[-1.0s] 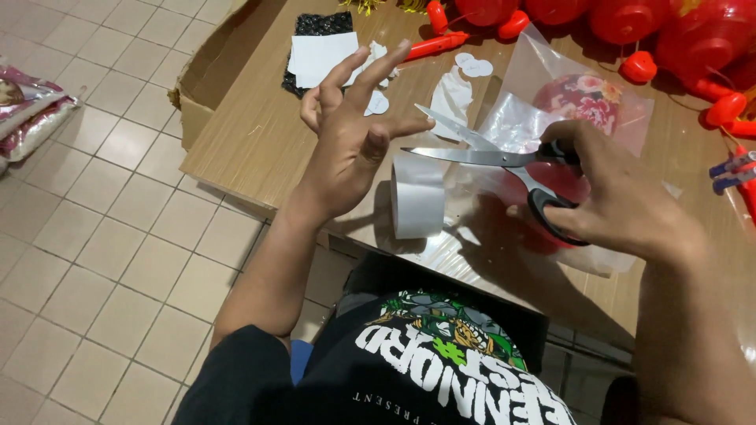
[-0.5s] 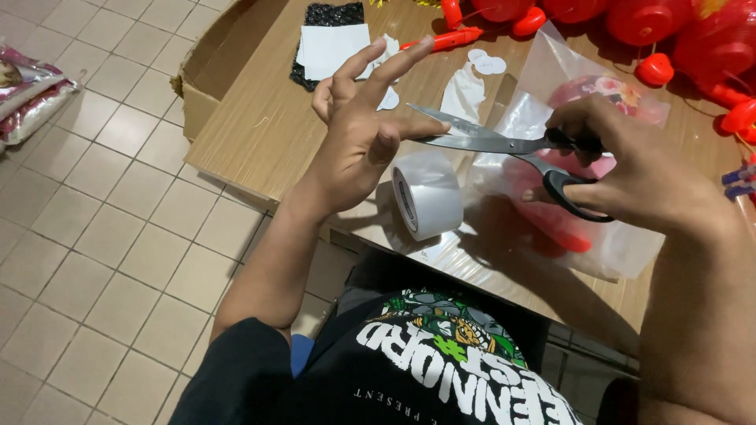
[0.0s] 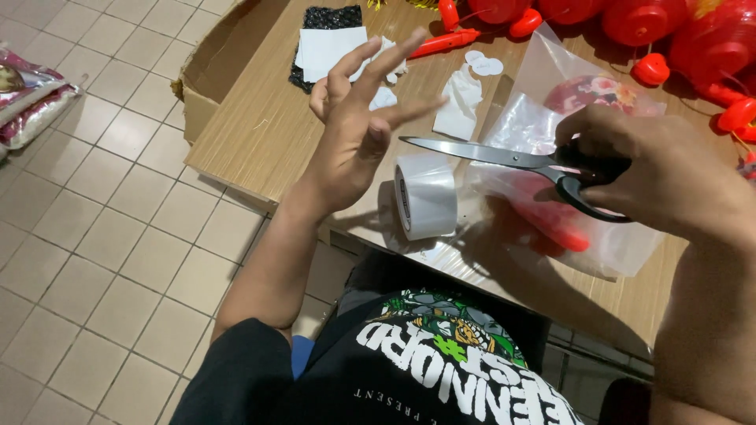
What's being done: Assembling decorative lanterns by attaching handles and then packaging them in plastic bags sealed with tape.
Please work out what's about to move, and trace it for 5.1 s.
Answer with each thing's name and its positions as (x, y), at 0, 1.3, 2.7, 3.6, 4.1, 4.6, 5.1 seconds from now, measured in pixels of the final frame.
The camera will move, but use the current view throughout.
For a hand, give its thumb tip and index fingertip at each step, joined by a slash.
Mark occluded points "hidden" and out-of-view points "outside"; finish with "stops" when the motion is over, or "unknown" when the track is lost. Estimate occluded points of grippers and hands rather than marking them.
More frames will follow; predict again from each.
black-handled scissors: (529, 162) (679, 225) outside stops
roll of clear tape: (425, 196) (351, 158) (340, 155) stops
left hand: (383, 130)/(446, 95) (371, 178)/(355, 82) (532, 245)/(573, 187) (614, 143)/(638, 101) (593, 124)/(621, 90) (591, 114)/(621, 83) (593, 137)/(618, 94)
right hand: (583, 190)/(567, 141) (678, 262)/(694, 253) (583, 223)/(588, 214) (621, 142)/(644, 126) (600, 144)/(623, 127) (605, 137)/(627, 121) (631, 123)/(643, 114)

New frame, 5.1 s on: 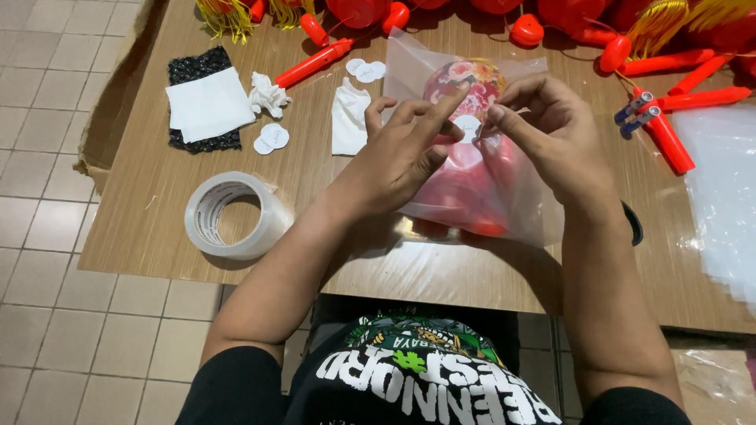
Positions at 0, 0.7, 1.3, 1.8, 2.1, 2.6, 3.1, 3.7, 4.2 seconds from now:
left hand: (447, 150)/(467, 92) (435, 140)/(460, 86) (430, 138)/(457, 83) (441, 153)/(472, 98) (432, 145)/(466, 93) (436, 136)/(462, 78) (424, 127)/(449, 68) (402, 113)/(392, 48) (426, 210)/(398, 161)
right hand: (492, 114)/(501, 103) (470, 138)/(484, 118) (463, 142)/(478, 117) (464, 144)/(475, 118) (465, 144)/(479, 89) (463, 148)/(496, 77) (473, 119)/(501, 77) (567, 139)/(596, 105) (535, 197)/(541, 181)

